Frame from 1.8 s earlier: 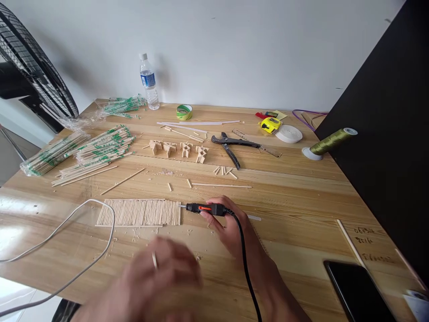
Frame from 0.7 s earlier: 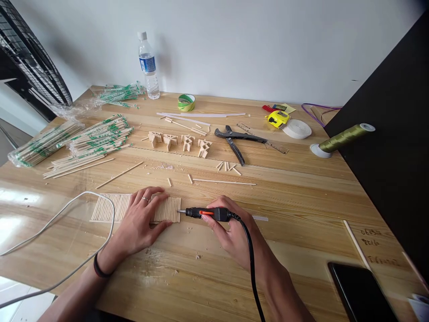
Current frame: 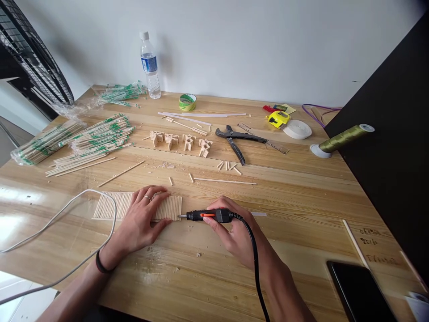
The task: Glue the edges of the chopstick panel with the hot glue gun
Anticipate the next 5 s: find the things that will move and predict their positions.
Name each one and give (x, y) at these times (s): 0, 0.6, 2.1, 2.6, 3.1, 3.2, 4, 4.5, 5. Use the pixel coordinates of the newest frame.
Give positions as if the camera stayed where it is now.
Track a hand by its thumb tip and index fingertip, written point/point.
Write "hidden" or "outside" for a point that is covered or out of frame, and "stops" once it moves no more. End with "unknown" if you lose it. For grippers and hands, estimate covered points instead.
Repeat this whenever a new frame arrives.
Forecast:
black hot glue gun: (210, 216) (210, 213) (203, 217) (203, 218) stops
right hand: (208, 213)/(208, 218) (208, 212)/(208, 217) (201, 218)/(200, 220) (201, 218)/(199, 218) (199, 219)/(196, 219) (198, 219)/(196, 219) (198, 222)/(195, 222) (199, 219)/(194, 218) (197, 218)/(195, 219)

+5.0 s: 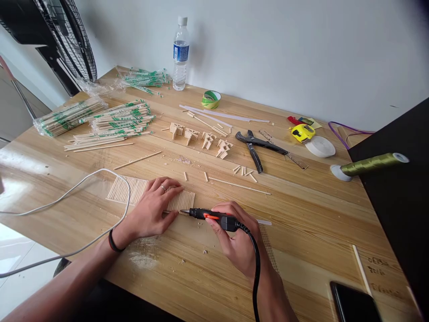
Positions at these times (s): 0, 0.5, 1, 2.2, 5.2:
black hot glue gun: (216, 218) (217, 211) (220, 216) (290, 203) (272, 197)
left hand: (176, 211)/(187, 191) (175, 209)/(184, 181) (173, 209)/(183, 186) (114, 138)/(112, 132) unknown
right hand: (212, 216)/(210, 216) (215, 211)/(214, 211) (215, 211)/(215, 216) (275, 194)/(287, 185) (94, 267)/(89, 238)

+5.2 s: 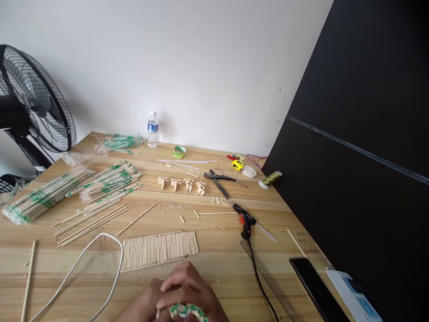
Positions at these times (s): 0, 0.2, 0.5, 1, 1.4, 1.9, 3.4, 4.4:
thick bundle of wooden chopsticks: (186, 311) (188, 308) (189, 313) (191, 302) outside outside (193, 311) (199, 301)
right hand: outside/(155, 307) (180, 321)/(160, 304) (177, 314)/(161, 301) (187, 308)/(172, 270) outside/(162, 288) outside/(152, 293) (172, 293)/(163, 290) (186, 307)/(171, 281)

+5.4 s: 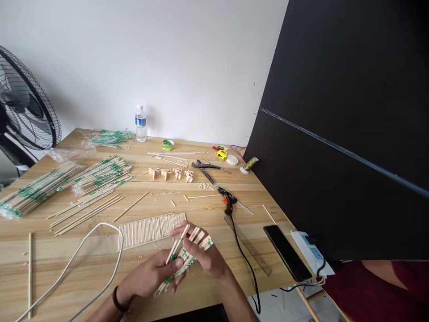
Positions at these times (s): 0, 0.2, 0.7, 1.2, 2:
thick bundle of wooden chopsticks: (184, 257) (178, 264) (173, 247) (173, 262) (188, 236)
left hand: (186, 259)/(183, 280) (180, 264)/(184, 283) (171, 253)/(164, 275) (175, 263)/(179, 281) (169, 258)/(170, 276)
right hand: (182, 243)/(168, 241) (184, 238)/(166, 254) (168, 235)/(152, 245) (182, 229)/(166, 249) (208, 199)/(199, 214)

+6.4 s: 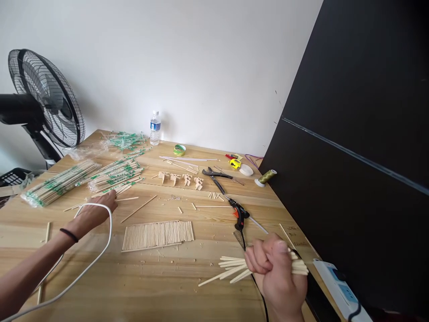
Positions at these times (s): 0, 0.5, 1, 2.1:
thick bundle of wooden chopsticks: (258, 267) hidden hidden (199, 249)
small bunch of bare chopsticks: (107, 203) (134, 206) (153, 214) (165, 252)
left hand: (119, 204)/(117, 198) (140, 210)/(136, 206) (155, 222)/(154, 221) (192, 250)/(179, 257)

